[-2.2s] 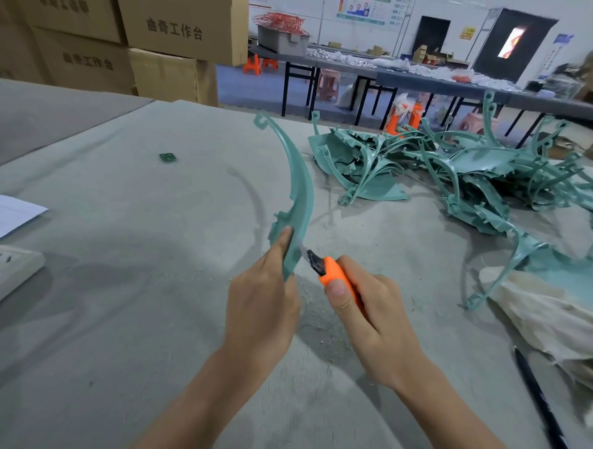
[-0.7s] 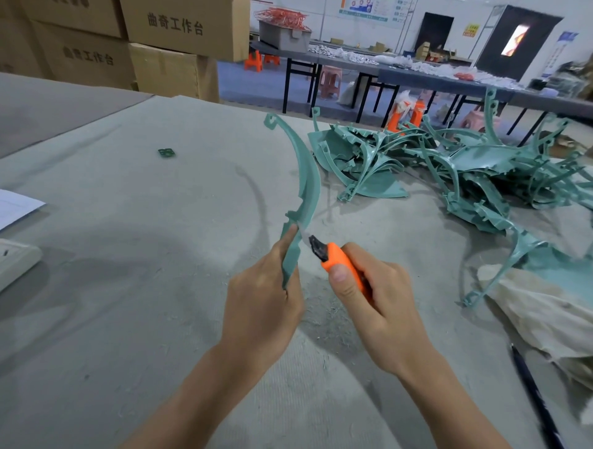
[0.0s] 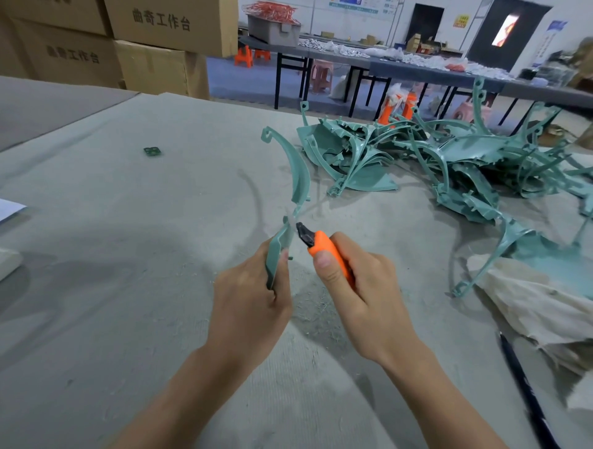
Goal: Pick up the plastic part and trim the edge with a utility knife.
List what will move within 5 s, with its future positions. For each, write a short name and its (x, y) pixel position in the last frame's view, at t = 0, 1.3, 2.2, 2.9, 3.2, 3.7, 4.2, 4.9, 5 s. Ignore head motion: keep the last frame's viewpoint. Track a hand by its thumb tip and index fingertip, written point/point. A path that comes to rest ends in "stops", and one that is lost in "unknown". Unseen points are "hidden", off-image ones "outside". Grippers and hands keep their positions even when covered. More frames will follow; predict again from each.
curved teal plastic part: (294, 216) (317, 217) (293, 211) (297, 213) (299, 212) (289, 214) (306, 218) (298, 215) (306, 216)
orange utility knife: (329, 250) (354, 240) (337, 266) (342, 262) (346, 257) (340, 266) (354, 249) (343, 256) (351, 246)
left hand: (278, 246)/(282, 267) (290, 259)/(287, 269) (274, 263)/(281, 229) (276, 268)/(283, 236) (272, 270)/(280, 233) (275, 263)/(278, 232) (284, 273)/(289, 239) (277, 272)/(277, 234) (281, 273)/(281, 234)
right hand: (317, 249)/(336, 280) (343, 233)/(361, 268) (323, 261)/(342, 289) (326, 258)/(350, 285) (330, 254)/(353, 283) (329, 260)/(347, 291) (341, 244)/(357, 278) (332, 253)/(348, 287) (340, 245)/(355, 281)

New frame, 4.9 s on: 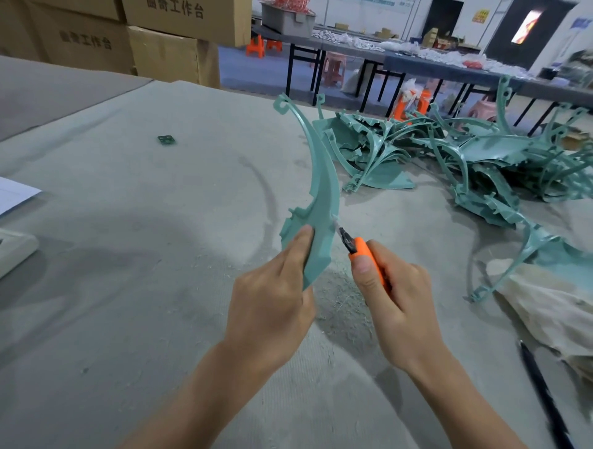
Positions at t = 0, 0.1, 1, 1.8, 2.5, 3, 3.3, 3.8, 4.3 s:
curved teal plastic part: (321, 212) (328, 214) (335, 219) (356, 221) (373, 245) (370, 272) (353, 265) (331, 251) (323, 261)
orange utility knife: (368, 256) (376, 247) (375, 248) (394, 244) (438, 217) (432, 249) (418, 260) (384, 254) (370, 260)
left hand: (297, 270)/(297, 230) (302, 271)/(302, 231) (299, 273)/(306, 237) (329, 250)/(325, 246) (328, 281)/(347, 249) (367, 279)/(364, 238) (339, 233)/(337, 277) (327, 210)/(312, 261) (323, 226)/(308, 277)
right hand: (357, 253)/(370, 289) (365, 246)/(377, 283) (366, 244)/(377, 281) (385, 237)/(392, 271) (440, 207)/(416, 251) (386, 241)/(416, 259) (369, 238)/(380, 260) (376, 248)/(379, 286) (355, 253)/(374, 288)

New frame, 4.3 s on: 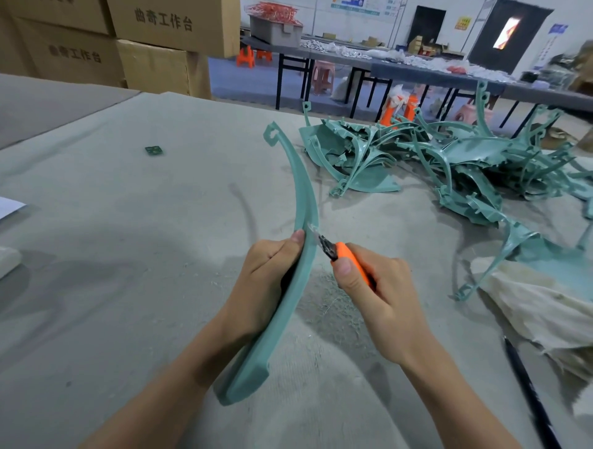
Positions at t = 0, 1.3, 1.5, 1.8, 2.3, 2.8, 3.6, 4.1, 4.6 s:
curved teal plastic part: (305, 264) (333, 281) (350, 288) (330, 277) (369, 325) (285, 269) (283, 266) (308, 278) (309, 284)
orange utility knife: (350, 261) (383, 241) (404, 219) (377, 244) (410, 214) (346, 251) (321, 268) (360, 271) (374, 269)
left hand: (304, 230)/(291, 280) (329, 273)/(311, 317) (339, 283)/(320, 330) (329, 264)/(314, 324) (365, 310)/(337, 361) (274, 222)/(263, 275) (281, 237)/(288, 288) (295, 230)/(280, 285) (295, 240)/(270, 286)
right hand: (334, 255)/(356, 289) (371, 233)/(381, 271) (405, 213)/(397, 256) (374, 235)/(382, 278) (411, 210)/(406, 255) (343, 248)/(348, 289) (307, 261)/(309, 305) (367, 226)/(333, 270) (322, 273)/(337, 281)

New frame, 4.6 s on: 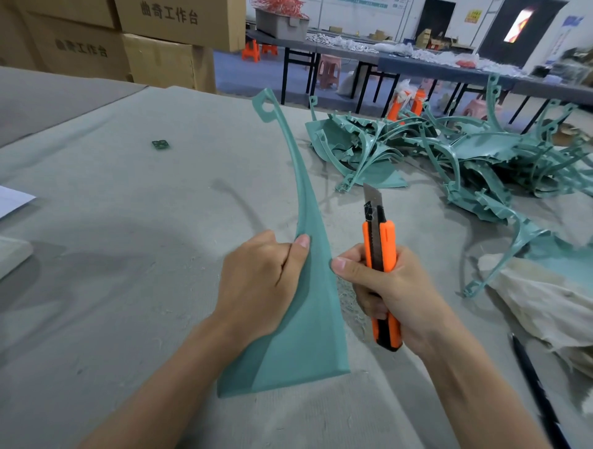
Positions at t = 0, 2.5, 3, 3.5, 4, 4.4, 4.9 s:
curved teal plastic part: (316, 278) (331, 239) (337, 220) (331, 198) (331, 201) (332, 197) (327, 196)
orange utility knife: (382, 264) (403, 251) (390, 229) (357, 247) (373, 241) (374, 243) (368, 247)
left hand: (302, 234)/(278, 280) (273, 213)/(304, 221) (316, 243)/(324, 254) (313, 245)/(329, 258) (309, 247)/(317, 238) (306, 242)/(314, 226) (304, 237)/(306, 213)
right hand: (330, 268)/(345, 276) (372, 232)/(362, 235) (383, 221)/(365, 242) (338, 240)/(355, 274) (351, 234)/(366, 264) (360, 234)/(369, 268) (360, 242)/(356, 279)

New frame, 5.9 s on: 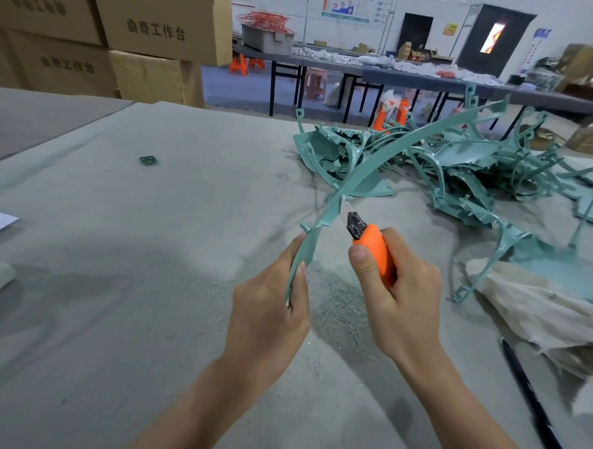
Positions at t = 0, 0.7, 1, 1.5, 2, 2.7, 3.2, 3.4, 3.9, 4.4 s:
curved teal plastic part: (329, 213) (335, 225) (345, 227) (279, 205) (294, 211) (309, 215) (306, 218) (303, 217) (312, 215) (314, 224)
orange utility knife: (374, 250) (390, 259) (407, 259) (337, 271) (336, 273) (347, 268) (345, 270) (345, 267) (354, 259) (392, 238)
left hand: (299, 260)/(302, 233) (307, 266)/(316, 272) (313, 281)/(329, 244) (257, 247)/(262, 215) (266, 255)/(279, 222) (281, 264)/(290, 236) (280, 264)/(288, 233) (279, 267)/(288, 234) (283, 270)/(291, 234) (292, 271)/(298, 238)
right hand: (355, 241)/(370, 268) (334, 243)/(342, 248) (358, 241)/(386, 283) (316, 265)/(347, 297) (311, 272)/(351, 299) (319, 264)/(359, 295) (315, 265)/(362, 297) (317, 263)/(361, 295) (326, 255)/(372, 287) (364, 226)/(399, 256)

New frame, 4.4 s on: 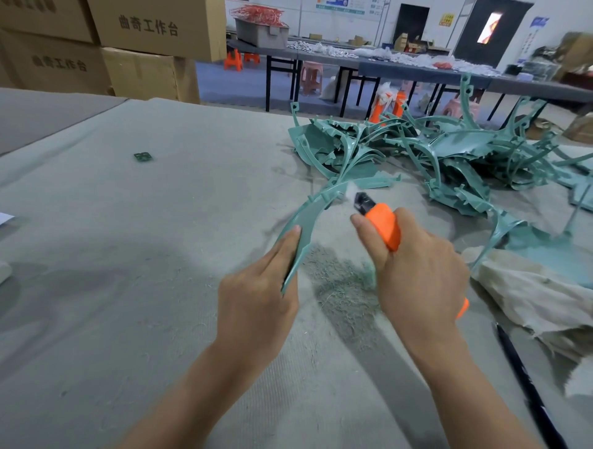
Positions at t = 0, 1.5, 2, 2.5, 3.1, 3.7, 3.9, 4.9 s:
curved teal plastic part: (309, 215) (289, 208) (268, 209) (263, 212) (276, 215) (283, 215) (253, 200) (281, 216)
orange utility knife: (385, 227) (396, 241) (323, 264) (315, 277) (308, 273) (346, 246) (336, 267) (352, 245)
left hand: (287, 262)/(293, 230) (271, 231)/(275, 239) (245, 238)/(252, 200) (244, 232)/(251, 203) (256, 247)/(258, 208) (251, 241)/(271, 211) (242, 240)/(261, 207) (259, 236)/(265, 212)
right hand: (357, 215)/(393, 245) (355, 230)/(355, 226) (298, 261)/(321, 286) (283, 279)/(331, 295) (277, 274)/(320, 292) (324, 237)/(346, 277) (305, 262)/(343, 291) (331, 234)/(357, 271)

